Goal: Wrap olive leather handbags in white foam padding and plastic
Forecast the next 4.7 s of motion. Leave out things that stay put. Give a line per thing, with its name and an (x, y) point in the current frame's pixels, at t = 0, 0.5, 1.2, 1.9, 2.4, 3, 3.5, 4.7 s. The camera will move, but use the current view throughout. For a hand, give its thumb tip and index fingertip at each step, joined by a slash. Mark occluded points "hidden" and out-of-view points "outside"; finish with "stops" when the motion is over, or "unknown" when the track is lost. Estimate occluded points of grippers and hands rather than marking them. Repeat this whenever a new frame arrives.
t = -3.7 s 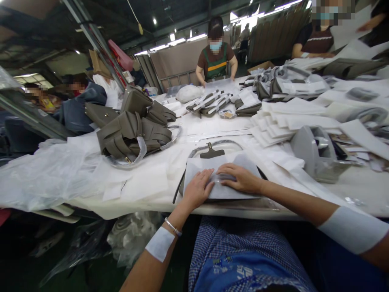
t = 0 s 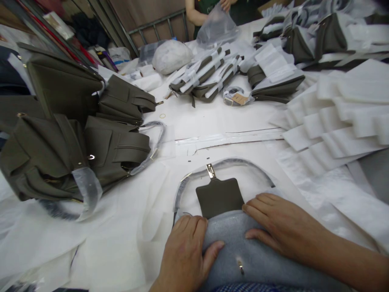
olive leather handbag: (237, 242) (235, 237) (234, 237) (233, 237) (235, 238) (239, 265) (238, 263) (239, 260)
thin white foam sheet: (238, 251) (237, 248) (237, 249) (252, 262) (257, 270) outside stops
left hand: (222, 240)/(210, 226) (219, 233)/(210, 228) (217, 226)/(208, 227) outside/(244, 253) outside/(244, 256) outside/(230, 271) outside outside
right hand: (243, 233)/(247, 219) (246, 226)/(247, 220) (240, 222)/(246, 213) (241, 221)/(244, 209) (212, 184)/(210, 174) (263, 291)/(240, 289) (255, 276)/(235, 272) unknown

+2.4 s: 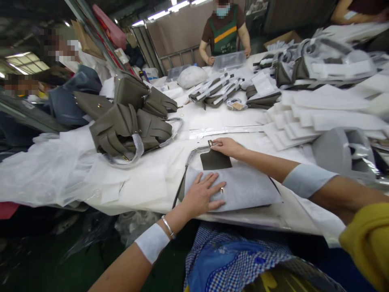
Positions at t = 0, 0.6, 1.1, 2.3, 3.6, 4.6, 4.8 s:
thin white foam sheet: (231, 188) (227, 199) stops
left hand: (224, 204)/(225, 183) (219, 198)/(216, 187) (219, 212)/(229, 203) (213, 204)/(227, 203) (218, 215)/(225, 207) (229, 208)/(230, 190) (228, 207)/(230, 190)
right hand: (211, 147)/(211, 145) (231, 190)/(219, 189) (230, 191)/(219, 190) unknown

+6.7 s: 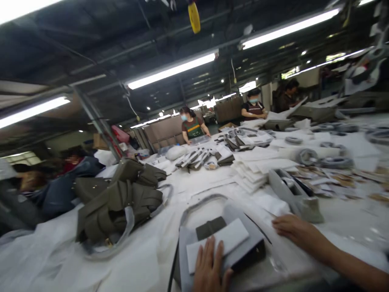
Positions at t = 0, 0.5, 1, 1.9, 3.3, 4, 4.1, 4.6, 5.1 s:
olive leather handbag: (218, 241) (218, 241) (219, 240) (213, 236) (209, 233) (208, 241) stops
thin white foam sheet: (225, 256) (225, 256) (227, 251) (208, 252) (206, 244) (203, 267) stops
folded white foam pad: (218, 245) (220, 239) (219, 241) (207, 243) (206, 234) (209, 245) stops
translucent plastic strip: (270, 243) (270, 243) (270, 243) (270, 243) (270, 243) (270, 243) (270, 243) (217, 203) (220, 205)
left hand: (224, 262)/(219, 240) (231, 268)/(220, 241) (231, 266)/(227, 242) (223, 262)/(220, 234) (212, 255)/(217, 227) (229, 272)/(226, 242) (238, 269)/(228, 240) (237, 263)/(230, 237) (236, 263)/(229, 237)

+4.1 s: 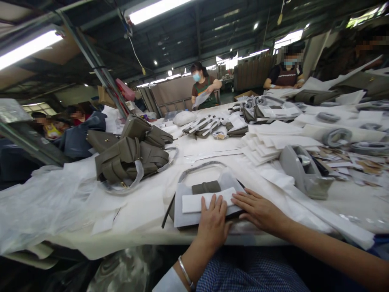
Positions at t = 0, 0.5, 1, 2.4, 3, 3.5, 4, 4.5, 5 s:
translucent plastic strip: (242, 217) (222, 171) (225, 173) (230, 190) (228, 190) (230, 189) (219, 169) (215, 158) (226, 183)
right hand: (240, 211)/(231, 201) (214, 173)/(216, 169) (216, 169)/(218, 165) (237, 208)/(227, 206) (257, 231)/(246, 221) (240, 208)/(235, 208) (218, 151)/(217, 153) (210, 137)/(210, 141) (231, 190)/(228, 190)

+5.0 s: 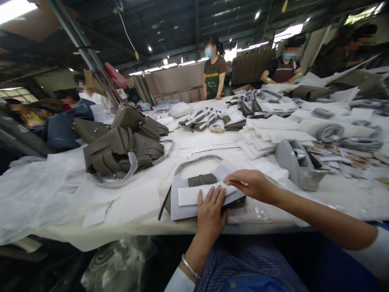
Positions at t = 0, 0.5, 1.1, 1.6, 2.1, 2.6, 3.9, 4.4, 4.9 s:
thin white foam sheet: (198, 207) (198, 207) (198, 207) (198, 207) (198, 207) (198, 207) (202, 198) (200, 195) (196, 200)
translucent plastic strip: (224, 176) (230, 191) (230, 189) (233, 198) (230, 194) (232, 190) (229, 183) (228, 183) (228, 186)
left hand: (228, 209)/(226, 189) (228, 208)/(228, 189) (229, 209)/(230, 191) (229, 208)/(231, 192) (225, 207)/(233, 193) (228, 209)/(236, 194) (221, 201)/(229, 187) (216, 203)/(230, 188) (222, 207)/(230, 190)
right hand: (230, 182)/(226, 182) (242, 211)/(234, 212) (243, 211)/(235, 212) (218, 181)/(213, 177) (232, 185)/(226, 182) outside (219, 219)/(211, 213) (227, 222)/(209, 206) (248, 221)/(233, 218)

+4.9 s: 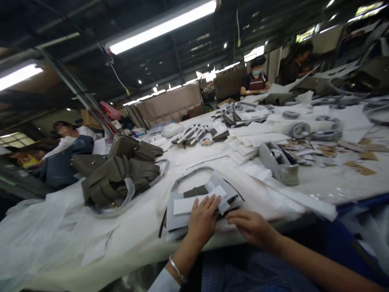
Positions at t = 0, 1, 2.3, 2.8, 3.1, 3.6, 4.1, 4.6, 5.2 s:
translucent plastic strip: (219, 195) (222, 201) (236, 229) (223, 201) (221, 201) (226, 202) (245, 242) (247, 248) (220, 197)
left hand: (216, 216)/(221, 198) (220, 212)/(220, 196) (218, 211)/(221, 197) (219, 210)/(220, 197) (220, 213)/(219, 196) (223, 209)/(221, 198) (219, 209)/(221, 198) (222, 214)/(225, 202) (220, 211)/(221, 208)
right hand: (239, 224)/(225, 224) (247, 231)/(235, 224) (255, 257)/(247, 261) (226, 206)/(220, 207) (230, 210)/(224, 211) (244, 217)/(231, 215) (245, 234)/(233, 232) (249, 242)/(237, 243) (216, 198)/(218, 200)

